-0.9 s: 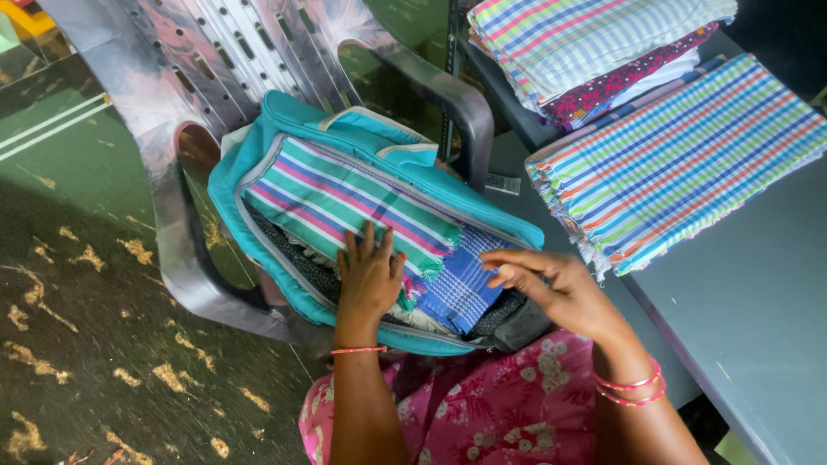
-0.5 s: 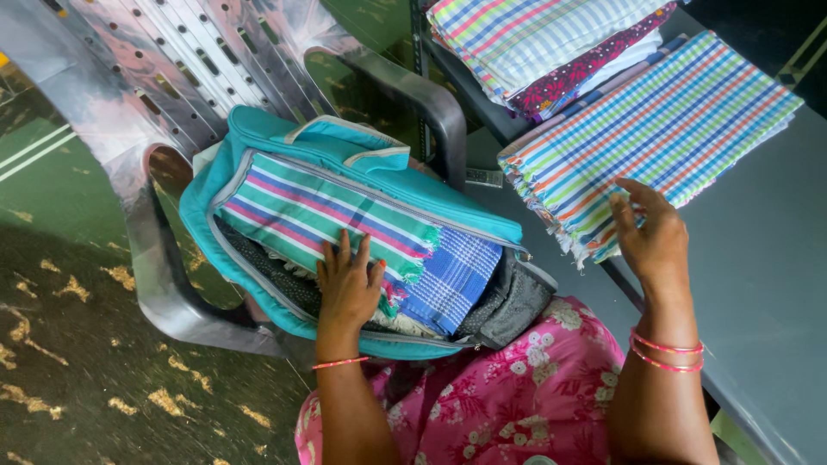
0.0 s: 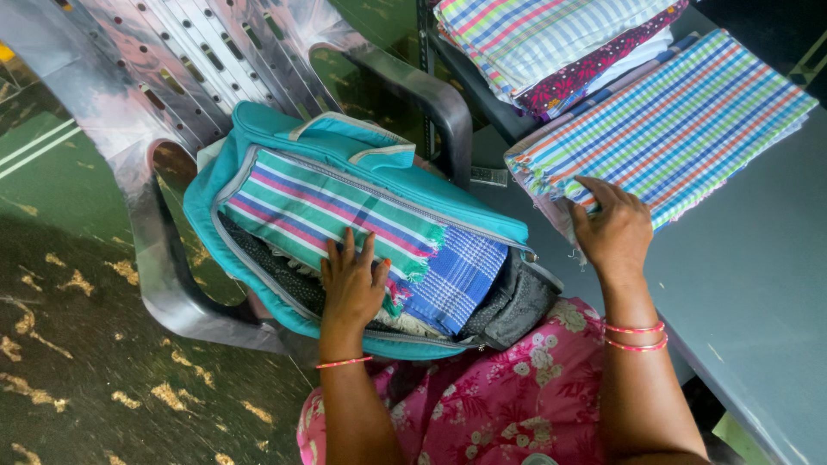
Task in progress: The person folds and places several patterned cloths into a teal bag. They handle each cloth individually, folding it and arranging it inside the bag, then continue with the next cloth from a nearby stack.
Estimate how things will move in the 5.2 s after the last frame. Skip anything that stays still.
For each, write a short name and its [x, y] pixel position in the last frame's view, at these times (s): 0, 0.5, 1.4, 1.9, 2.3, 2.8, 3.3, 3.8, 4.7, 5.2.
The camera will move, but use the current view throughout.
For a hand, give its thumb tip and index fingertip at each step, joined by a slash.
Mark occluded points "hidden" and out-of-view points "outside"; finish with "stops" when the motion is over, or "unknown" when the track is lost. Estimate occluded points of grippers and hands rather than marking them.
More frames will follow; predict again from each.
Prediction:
multicolored checked fringed cloth: [662, 134] [672, 130] [617, 198] [633, 203] [650, 200] [625, 255] [644, 339] [473, 320] [368, 232] [357, 238]
left hand: [388, 262]/[370, 232] [388, 264]/[372, 234] [459, 284]/[471, 287] [518, 272]/[473, 243] [560, 255]/[544, 234] [499, 291]/[501, 258] [473, 271]/[560, 286] [332, 265]/[344, 249] [259, 184]/[251, 181] [252, 203]/[246, 205]
right hand: [573, 204]/[585, 180] [605, 179]/[605, 189] [549, 279]/[543, 254] [592, 274]/[603, 318] [601, 258]/[574, 265] [656, 255]/[645, 236] [688, 296]/[664, 286] [583, 282]/[537, 291] [415, 206]/[416, 184] [369, 196]/[375, 179]

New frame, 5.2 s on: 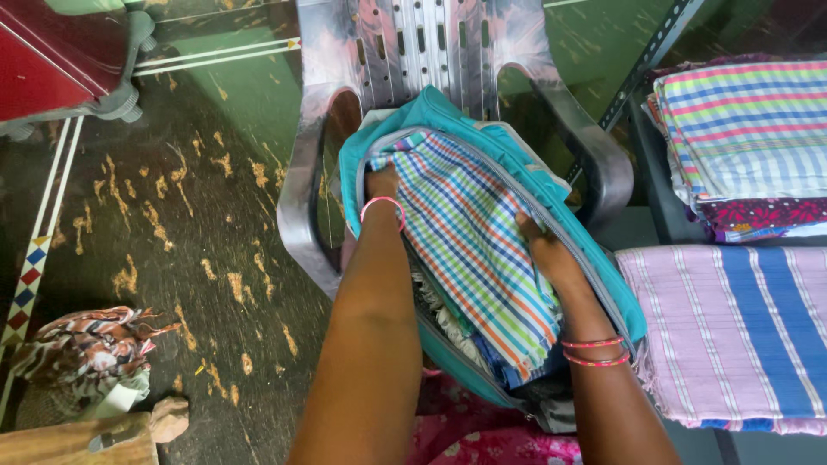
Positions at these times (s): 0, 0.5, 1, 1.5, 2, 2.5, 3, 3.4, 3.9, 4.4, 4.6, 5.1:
multicolored checked fringed cloth: [472, 243] [460, 223] [460, 229] [462, 229] [474, 250] [443, 211] [457, 181] [441, 194] [441, 206] [490, 226] [513, 237] [513, 237]
left hand: [392, 163]/[386, 162] [379, 141]/[371, 140] [373, 142]/[365, 140] [481, 211]/[470, 185] [478, 346]/[507, 296] [496, 285]/[476, 240] [507, 287]/[488, 234] [495, 290]/[486, 240] [504, 299]/[495, 254] [506, 295]/[477, 248] [504, 291]/[478, 248] [553, 325]/[557, 283]
right hand: [520, 213]/[529, 201] [511, 210]/[518, 203] [521, 245]/[527, 230] [535, 245]/[510, 251] [589, 291]/[582, 290] [447, 220]/[441, 201] [387, 189]/[388, 166] [399, 164]/[422, 141] [423, 189]/[436, 163] [579, 323]/[569, 301] [731, 328]/[721, 315] [727, 309]/[713, 295]

